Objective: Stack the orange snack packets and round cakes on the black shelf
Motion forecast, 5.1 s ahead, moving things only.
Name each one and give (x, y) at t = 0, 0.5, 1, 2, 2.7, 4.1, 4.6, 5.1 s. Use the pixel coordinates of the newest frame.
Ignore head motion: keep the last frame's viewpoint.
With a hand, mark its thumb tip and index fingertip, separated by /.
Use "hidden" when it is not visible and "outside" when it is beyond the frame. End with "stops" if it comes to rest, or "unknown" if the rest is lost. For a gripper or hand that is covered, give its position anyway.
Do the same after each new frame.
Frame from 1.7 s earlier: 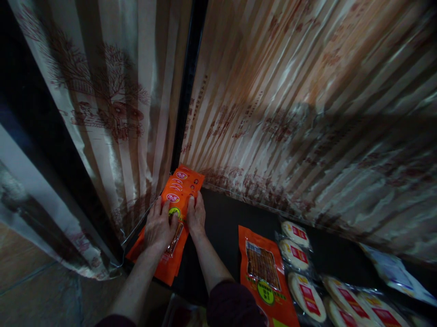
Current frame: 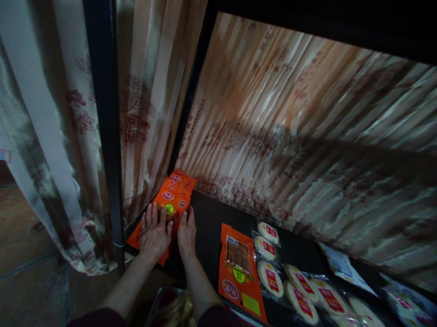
left hand: (169, 222)/(164, 209) (163, 229)/(160, 213) (161, 228)/(158, 212) (161, 229)/(158, 211) (159, 227)/(157, 211) outside outside outside
right hand: (187, 212)/(191, 208) (181, 217)/(185, 212) (179, 216)/(183, 211) (176, 216)/(182, 211) (176, 216)/(181, 211) (252, 319)/(241, 294) outside outside

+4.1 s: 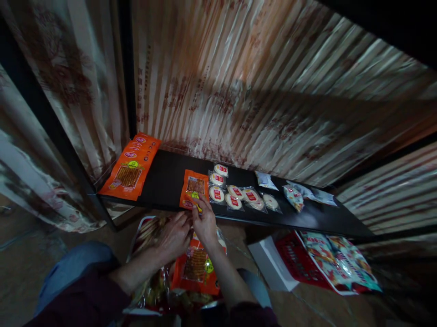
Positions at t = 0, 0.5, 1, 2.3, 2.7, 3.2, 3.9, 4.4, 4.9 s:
orange snack packet: (198, 264) (197, 270) (199, 277) (198, 261) (200, 253) (208, 231) (201, 218) (193, 208) (188, 203)
left hand: (188, 231)/(195, 223) (182, 251)/(193, 238) (183, 256)/(190, 238) (175, 251)/(172, 244) (174, 248)/(172, 244) (188, 226)/(186, 220) (181, 217)/(187, 212) (179, 214)/(184, 202) (188, 225)/(186, 201)
right hand: (195, 206)/(191, 198) (205, 245)/(200, 236) (209, 259)/(204, 249) (219, 261)/(230, 248) (220, 245)/(235, 233) (229, 225)/(248, 219) (221, 214)/(236, 209) (211, 205)/(217, 196) (204, 201)/(209, 195)

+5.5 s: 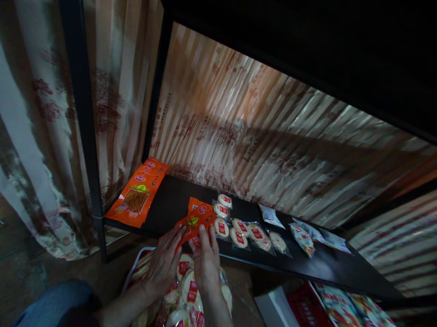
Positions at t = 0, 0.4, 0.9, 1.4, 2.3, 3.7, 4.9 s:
orange snack packet: (192, 228) (169, 213) (177, 215) (177, 210) (183, 209) (172, 194) (138, 195)
left hand: (179, 249)/(185, 230) (159, 217)/(165, 213) (166, 214)/(173, 214) (168, 209)/(174, 209) (177, 228)/(185, 213) (164, 202)/(168, 196) (129, 202)/(132, 196)
right hand: (203, 229)/(207, 220) (201, 229)/(205, 219) (187, 227)/(190, 219) (188, 222)/(197, 214) (189, 216)/(182, 215) (180, 194)/(176, 197) (145, 202)/(153, 195)

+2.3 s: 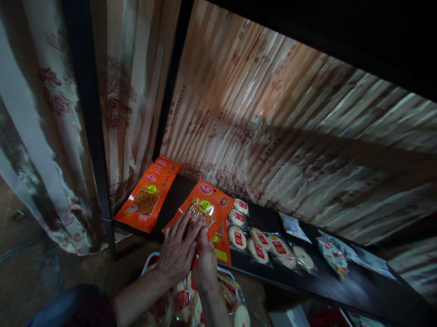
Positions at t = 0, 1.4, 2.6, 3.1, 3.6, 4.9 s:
orange snack packet: (199, 219) (185, 199) (149, 198) stops
left hand: (192, 241)/(201, 223) (176, 208)/(181, 201) (140, 206)/(142, 199) (141, 206)/(142, 193) (142, 207)/(143, 194) (144, 209)/(149, 196)
right hand: (206, 228)/(197, 224) (194, 199)/(189, 202) (156, 206)/(165, 197) (155, 204)/(165, 192) (157, 200)/(167, 191) (158, 195)/(163, 187)

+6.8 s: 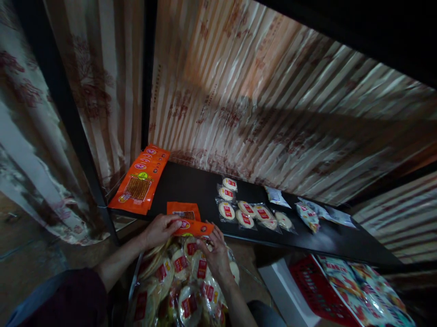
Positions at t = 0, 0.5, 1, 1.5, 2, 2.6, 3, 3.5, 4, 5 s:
orange snack packet: (186, 218) (186, 219) (183, 209) (185, 211) (186, 209) (193, 210) (196, 210) (193, 210) (194, 203) (174, 199)
left hand: (183, 222)/(183, 229) (176, 201)/(179, 203) (166, 195)/(172, 193) (175, 201)/(176, 199) (177, 199)/(177, 198) (186, 200)/(185, 199) (189, 199)/(188, 199) (188, 200)/(186, 196) (188, 205)/(186, 194) (165, 190)/(181, 193)
right hand: (200, 240)/(201, 226) (199, 226)/(199, 220) (199, 216)/(199, 219) (200, 217)/(200, 219) (197, 224)/(198, 217) (204, 224)/(208, 215) (207, 223)/(212, 212) (205, 222)/(209, 211) (202, 214)/(207, 204) (177, 212)/(181, 202)

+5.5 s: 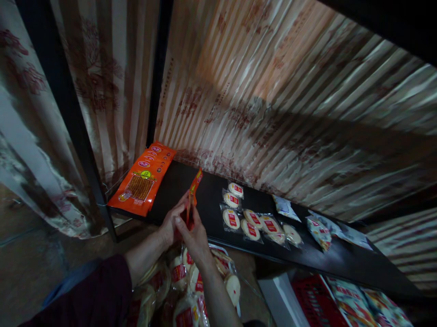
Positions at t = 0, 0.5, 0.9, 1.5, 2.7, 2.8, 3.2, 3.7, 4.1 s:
orange snack packet: (193, 196) (197, 201) (184, 200) (164, 202) (143, 194) (142, 193) (141, 192) stops
left hand: (188, 200)/(191, 193) (188, 201)/(186, 193) (173, 202)/(170, 195) (152, 196)/(152, 190) (134, 182)/(133, 176) (133, 182)/(133, 176) (132, 184)/(136, 177) stops

